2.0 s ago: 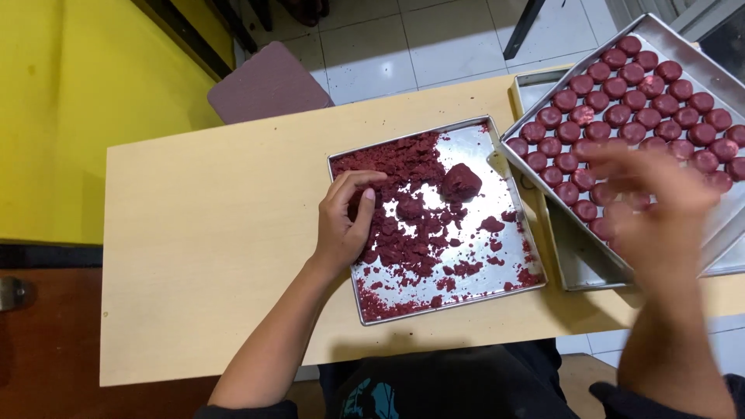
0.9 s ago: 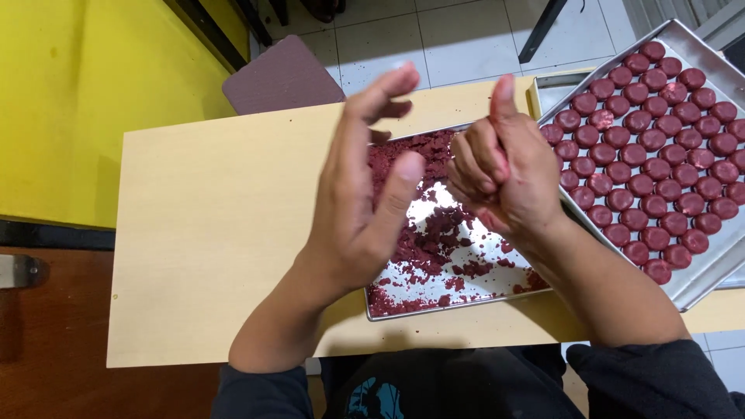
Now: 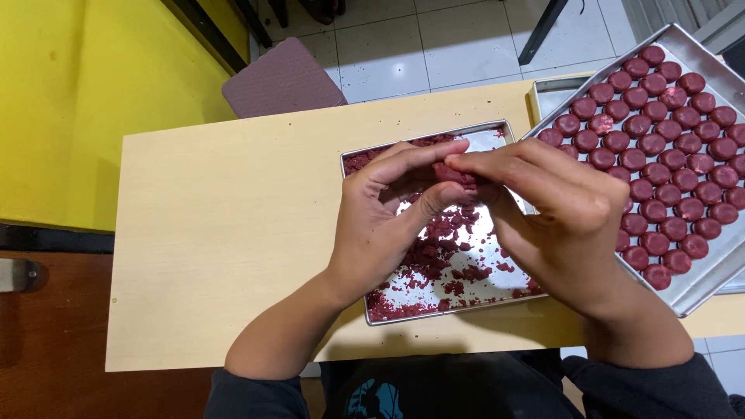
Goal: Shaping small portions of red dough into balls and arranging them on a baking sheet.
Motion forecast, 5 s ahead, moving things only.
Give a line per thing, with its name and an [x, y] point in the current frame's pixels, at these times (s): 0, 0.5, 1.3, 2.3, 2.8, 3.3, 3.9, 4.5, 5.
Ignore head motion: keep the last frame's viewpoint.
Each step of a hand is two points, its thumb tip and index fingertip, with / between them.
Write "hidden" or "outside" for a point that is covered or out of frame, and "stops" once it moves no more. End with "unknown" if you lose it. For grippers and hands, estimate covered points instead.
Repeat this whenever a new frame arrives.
small red dough ball: [454, 173] [452, 163] [492, 150] hidden hidden hidden hidden hidden hidden
left hand: [457, 189]/[461, 143] [432, 168]/[446, 129] [440, 183]/[449, 151] [355, 141]/[430, 118] [406, 215]/[413, 145] [383, 171]/[438, 130] [398, 228]/[435, 160] [385, 213]/[438, 156] [383, 167]/[450, 137]
right hand: [462, 177]/[454, 156] [461, 158]/[451, 140] [507, 146]/[487, 121] [394, 221]/[390, 211] [365, 330]/[337, 248] [393, 287]/[365, 181] [400, 266]/[378, 166] [393, 293]/[367, 173] [384, 342]/[335, 252]

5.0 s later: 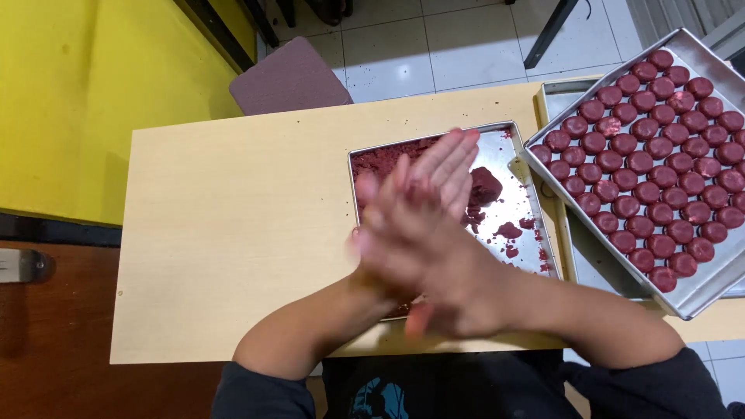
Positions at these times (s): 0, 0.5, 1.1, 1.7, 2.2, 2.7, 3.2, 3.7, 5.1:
small red dough ball: hidden [458, 281] [459, 272] [485, 191] [489, 171] [490, 181] [472, 181] [377, 210] hidden
left hand: [399, 162]/[465, 134] [382, 156]/[455, 132] [362, 157]/[380, 115] [421, 165]/[443, 124] [487, 198]/[476, 146] [484, 194]/[470, 157] [412, 135]/[447, 108] [352, 118]/[426, 74] [386, 122]/[462, 106]
right hand: [399, 334]/[353, 244] [437, 242]/[404, 191] [455, 288]/[456, 253] [499, 203]/[476, 174] [494, 183]/[483, 152] [507, 169]/[489, 162] [463, 197]/[462, 163] [418, 247]/[382, 200] [405, 233]/[386, 220]

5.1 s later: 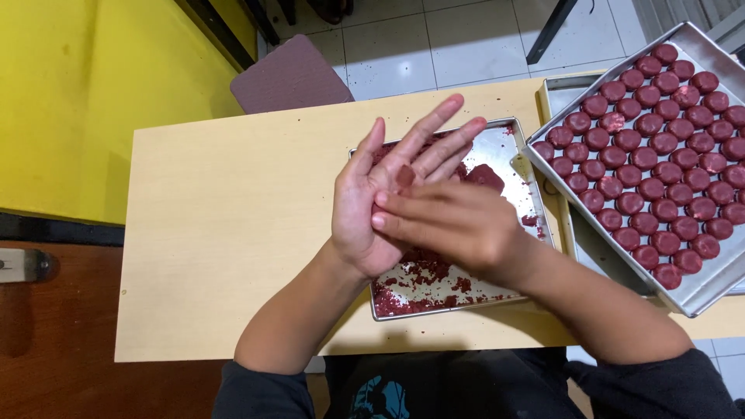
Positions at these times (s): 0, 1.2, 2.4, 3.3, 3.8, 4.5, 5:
left hand: [383, 120]/[461, 102] [407, 224]/[414, 164] [409, 178]/[452, 158] [424, 182]/[485, 166] [416, 180]/[474, 162] [417, 178]/[476, 155] [402, 175]/[466, 150]
right hand: [403, 232]/[384, 219] [382, 344]/[347, 278] [393, 356]/[355, 258] [470, 308]/[430, 240] [491, 252]/[444, 213] [475, 307]/[433, 227] [450, 317]/[421, 246]

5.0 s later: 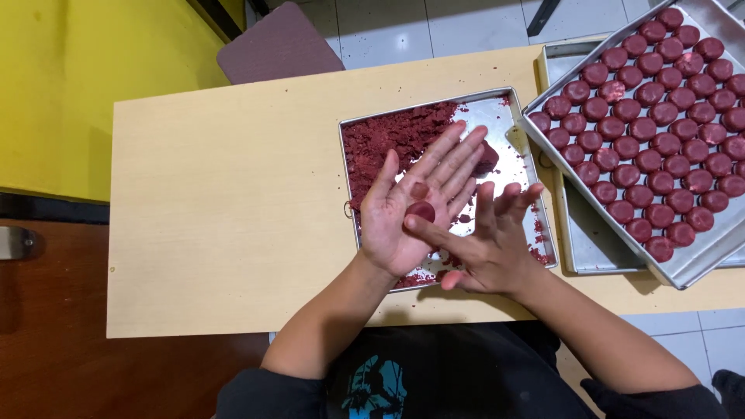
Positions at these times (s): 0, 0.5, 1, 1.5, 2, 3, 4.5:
small red dough ball: [419, 215] [425, 219] [442, 225] hidden hidden hidden hidden
small red dough ball: hidden hidden hidden [436, 181] [436, 181] [451, 172] [426, 188]
left hand: [392, 149]/[460, 124] [387, 153]/[458, 122] [399, 159]/[459, 123] [403, 181]/[422, 151] [404, 175]/[418, 158] [371, 174]/[382, 147] [427, 193]/[417, 172]
right hand: [441, 296]/[413, 224] [422, 231]/[429, 199] [436, 238]/[445, 204] unknown

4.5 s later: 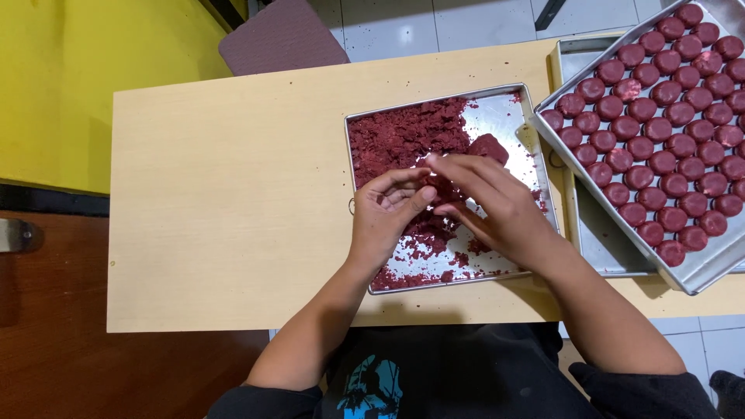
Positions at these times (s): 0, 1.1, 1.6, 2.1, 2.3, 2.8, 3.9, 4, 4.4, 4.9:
small red dough ball: [436, 189] hidden hidden hidden hidden hidden [449, 166] [450, 166] [449, 169] [452, 178]
left hand: [437, 193]/[425, 171] [407, 163]/[458, 137] [428, 189]/[466, 170] [424, 173]/[466, 163] [419, 171]/[463, 161] [414, 172]/[462, 164] [441, 181]/[442, 153] [441, 179]/[443, 151] [438, 173]/[444, 152] [448, 180]/[447, 165]
right hand: [445, 203]/[427, 159] [433, 239]/[417, 230] [412, 244]/[394, 180] [404, 290]/[372, 214] [395, 300]/[388, 258] [409, 243]/[396, 163] [448, 185]/[457, 156] [456, 180]/[465, 154] [482, 163]/[487, 147] [458, 183]/[448, 180]

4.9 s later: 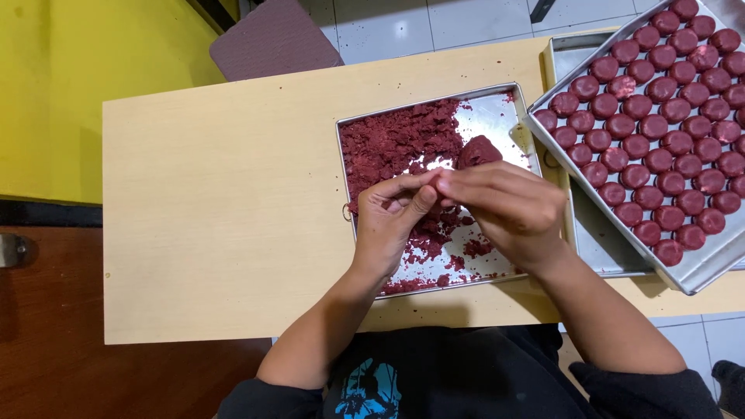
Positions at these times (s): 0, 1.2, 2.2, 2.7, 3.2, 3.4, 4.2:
small red dough ball: [440, 190] hidden hidden hidden [410, 203] [412, 207] [414, 215]
left hand: [438, 189]/[438, 172] [416, 242]/[446, 188] [382, 188]/[423, 149] [365, 271]/[365, 212] [388, 151]/[455, 132] [395, 156]/[461, 136] [381, 167]/[425, 124]
right hand: [448, 193]/[437, 190] [378, 228]/[411, 185] [391, 352]/[335, 250] [436, 319]/[374, 225] [440, 295]/[407, 210] [441, 288]/[410, 212] [408, 222]/[416, 195]

